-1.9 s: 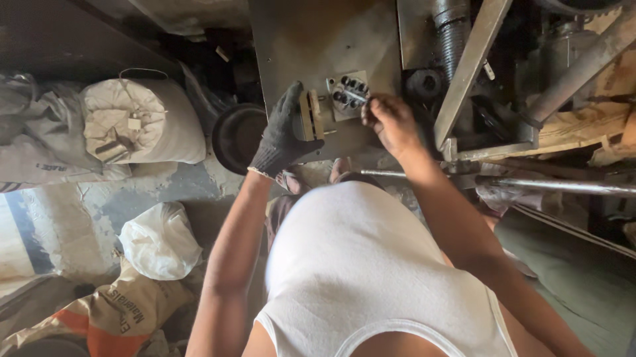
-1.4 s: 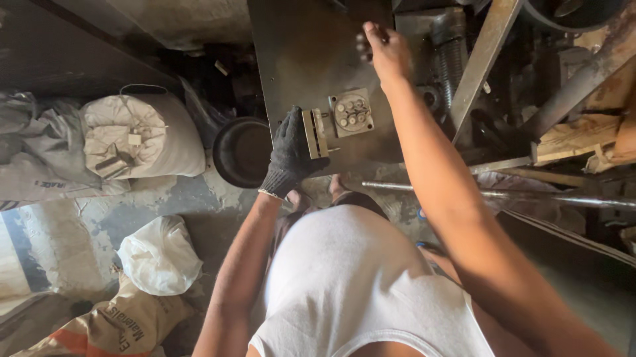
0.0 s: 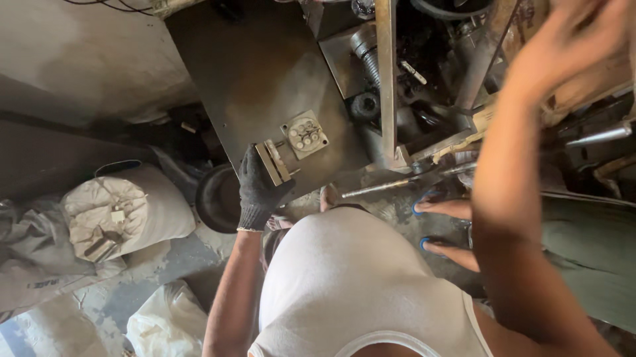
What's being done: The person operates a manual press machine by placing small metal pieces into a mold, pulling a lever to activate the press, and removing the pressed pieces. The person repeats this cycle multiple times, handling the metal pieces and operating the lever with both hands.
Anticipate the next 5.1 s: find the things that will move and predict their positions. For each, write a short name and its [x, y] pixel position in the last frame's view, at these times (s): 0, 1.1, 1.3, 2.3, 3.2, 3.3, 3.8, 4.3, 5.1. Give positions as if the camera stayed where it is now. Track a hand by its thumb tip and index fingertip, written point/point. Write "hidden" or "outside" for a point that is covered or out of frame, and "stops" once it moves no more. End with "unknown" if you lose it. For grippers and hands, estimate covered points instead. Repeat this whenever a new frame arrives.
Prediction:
metal mold half with guide pins: [273, 163] [278, 165] [284, 165] [341, 35] hidden hidden hidden hidden hidden
square metal mold plate with cavities: [305, 135] [299, 161] [298, 163] [351, 44] hidden hidden hidden hidden hidden
long steel screw handle bar: [467, 167] [467, 167] [467, 167] [467, 167] [467, 167] [467, 167] [471, 160] [444, 174] [457, 175]
left hand: [292, 183]/[254, 146] [289, 189]/[265, 146] [284, 192]/[278, 142] [346, 61]/[326, 37] [361, 41]/[349, 42] [357, 44]/[347, 48] [309, 147]/[304, 132] [294, 177]/[289, 166] [358, 217]/[345, 216]
right hand: [556, 5]/[551, 12] [308, 182]/[288, 139] [316, 178]/[310, 133] [429, 124]/[435, 116] [429, 121]/[436, 127] [427, 120]/[434, 129] [529, 166]/[535, 153] [379, 199]/[374, 196] [582, 110]/[589, 98]

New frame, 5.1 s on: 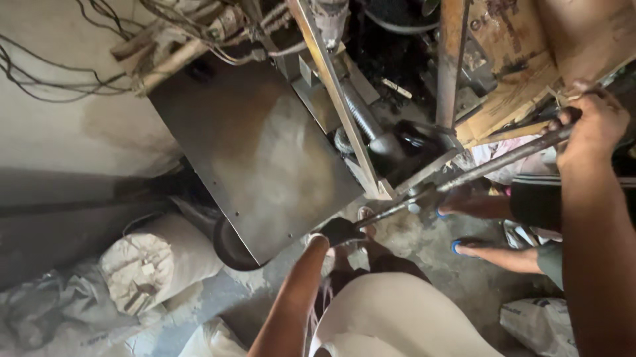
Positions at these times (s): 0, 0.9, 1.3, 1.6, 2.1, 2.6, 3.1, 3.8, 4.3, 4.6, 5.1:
long steel screw handle bar: [462, 179] [419, 181] [420, 174] [394, 179] [390, 181] [398, 182] [403, 181] [406, 183] [408, 181] [409, 177] [417, 187]
small black switch lever: hidden hidden [542, 59] [490, 53] [470, 32] [474, 33] [478, 32] [479, 32] [483, 34] [482, 31] [503, 21]
left hand: [365, 239]/[353, 238] [364, 234]/[350, 236] [373, 210]/[372, 210] [371, 214]/[369, 213] [367, 218]/[365, 219] [377, 221]/[378, 216] [380, 219]/[379, 213] [390, 220]/[390, 221] [391, 221]/[388, 223] [391, 218]/[390, 221] [393, 221]/[389, 217]
right hand: [574, 100]/[579, 85] [527, 97]/[514, 97] [568, 61]/[552, 63] [483, 55]/[480, 40] [469, 31]/[463, 24] [473, 32]/[465, 27] [474, 31]/[467, 26] [474, 29]/[467, 23] [479, 32]/[469, 27] [477, 27]/[468, 24] [500, 20]/[488, 11]

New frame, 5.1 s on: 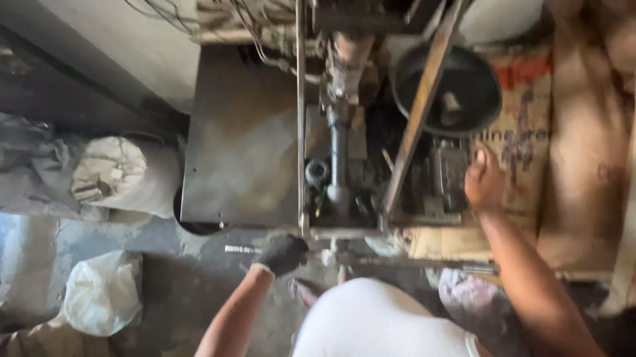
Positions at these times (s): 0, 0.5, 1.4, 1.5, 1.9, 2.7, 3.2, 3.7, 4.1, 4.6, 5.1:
long steel screw handle bar: [360, 260] [368, 235] [377, 250] [376, 253] [385, 268] [390, 252] [411, 278] [323, 274] [368, 269] [408, 269] [395, 278]
small black switch lever: [479, 155] [472, 202] hidden hidden hidden [481, 193] hidden hidden hidden hidden hidden
left hand: [305, 261]/[306, 257] [301, 245]/[308, 242] [256, 243]/[266, 243] [257, 243]/[266, 243] [261, 241]/[269, 238] [262, 241]/[263, 242] [280, 246]/[277, 246] [258, 223]/[268, 215] [238, 204]/[247, 196] [242, 202]/[250, 197] [320, 114]/[303, 87]
right hand: [479, 154]/[476, 142] [461, 201]/[470, 184] [465, 178]/[477, 157] [460, 160]/[470, 142] [376, 93]/[377, 88] [550, 192]/[548, 207] [520, 264]/[502, 272] [251, 258]/[255, 250] [335, 233]/[330, 232] [455, 269]/[446, 250] [373, 89]/[377, 92]

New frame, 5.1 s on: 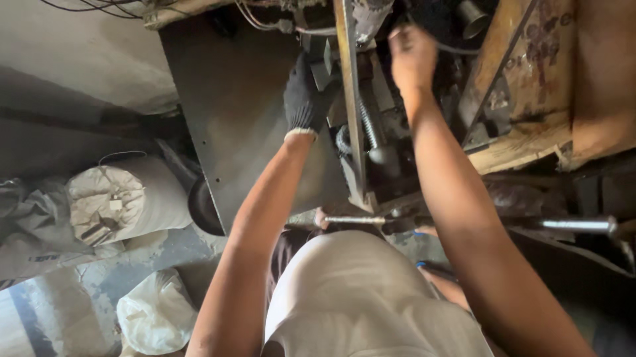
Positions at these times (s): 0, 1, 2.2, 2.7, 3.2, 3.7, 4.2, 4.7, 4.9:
metal mold half with guide pins: hidden [267, 163] [287, 164] [279, 171] [241, 199] [238, 201] [245, 200] [238, 203] [240, 197]
square metal mold plate with cavities: hidden [282, 160] [306, 172] [299, 178] [277, 178] [277, 178] [277, 178] [274, 187] [267, 194]
black molded piece: hidden hidden hidden hidden [265, 181] [268, 181] [289, 133] hidden hidden
left hand: [336, 81]/[304, 53] [287, 183]/[252, 156] [304, 187]/[301, 139] [295, 195]/[287, 148] [256, 220]/[226, 172] [253, 221]/[221, 174] [264, 227]/[229, 183] [258, 223]/[222, 184] [255, 221]/[226, 179]
right hand: [394, 29]/[396, 30] [395, 173]/[396, 164] [390, 169]/[395, 167] [391, 168]/[394, 162] [269, 192]/[273, 186] [295, 179]/[296, 176] [290, 123]/[293, 117] [306, 194]/[273, 167] [287, 213]/[258, 179]

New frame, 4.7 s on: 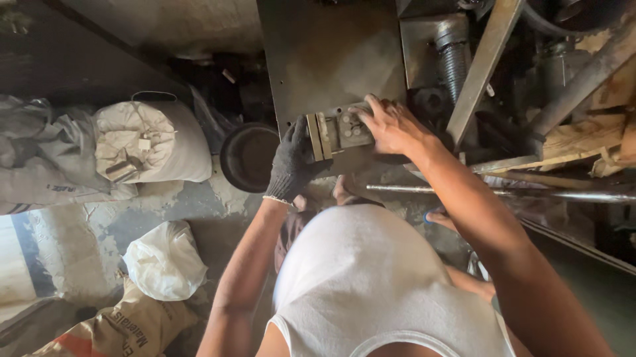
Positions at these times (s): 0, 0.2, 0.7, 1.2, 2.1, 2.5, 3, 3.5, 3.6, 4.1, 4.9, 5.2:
metal mold half with guide pins: [319, 137] [321, 131] [342, 125] [368, 72] [429, 11] [443, 2] [445, 0] stops
square metal mold plate with cavities: [354, 127] [354, 130] [355, 129] [381, 75] [441, 14] hidden hidden hidden hidden hidden hidden hidden
long steel screw handle bar: [492, 193] [492, 193] [492, 193] [492, 193] [492, 193] [492, 193] [492, 193] [490, 180] [435, 185] [459, 197] [483, 184] [455, 182]
left hand: [330, 162]/[303, 115] [330, 159]/[306, 112] [335, 163]/[333, 111] [377, 94]/[357, 71] [419, 26]/[411, 13] [447, 16]/[431, 15] [405, 62]/[401, 46] [328, 143]/[326, 130] [328, 145]/[326, 132] [337, 154]/[341, 142] [375, 198]/[362, 197] [365, 200]/[349, 198]
right hand: [379, 141]/[353, 107] [362, 155]/[341, 116] [370, 150]/[376, 106] [495, 124]/[510, 106] [499, 119]/[503, 114] [510, 119]/[512, 120] [545, 124]/[544, 115] [555, 185]/[577, 171] [515, 178]/[539, 163] [457, 185]/[443, 188] [622, 151]/[615, 159] [593, 148]/[584, 153]

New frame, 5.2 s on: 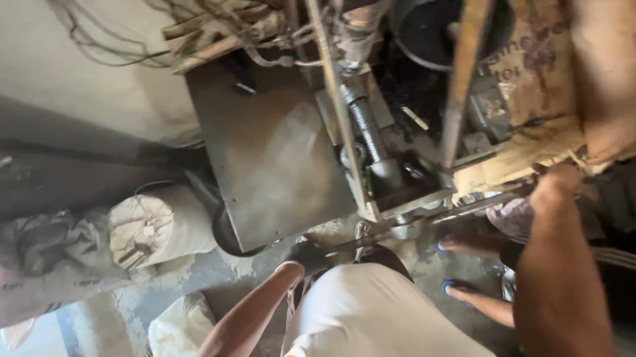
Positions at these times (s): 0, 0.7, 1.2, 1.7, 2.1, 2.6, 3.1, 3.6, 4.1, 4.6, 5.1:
long steel screw handle bar: [432, 218] [428, 210] [408, 205] [408, 208] [414, 210] [417, 211] stops
small black switch lever: [528, 117] [528, 117] [491, 100] [482, 83] [490, 85] [491, 84] [489, 81] [491, 81] [495, 87] [498, 80] [501, 77]
left hand: [335, 261]/[323, 260] [365, 233]/[362, 233] [360, 238]/[359, 235] [359, 241]/[356, 241] [365, 244]/[363, 243] [369, 243]/[374, 241] [371, 246]/[382, 245] [372, 245]/[381, 246] [372, 246]/[382, 246] [374, 245]/[382, 243] [372, 237]/[374, 232]
right hand: [555, 160]/[549, 165] [568, 143]/[553, 140] [490, 107]/[490, 87] [482, 84]/[477, 76] [487, 86]/[482, 77] [489, 85]/[483, 76] [486, 83]/[482, 74] [488, 81]/[484, 73] [493, 86]/[487, 78] [498, 78]/[489, 74] [500, 76]/[486, 75]

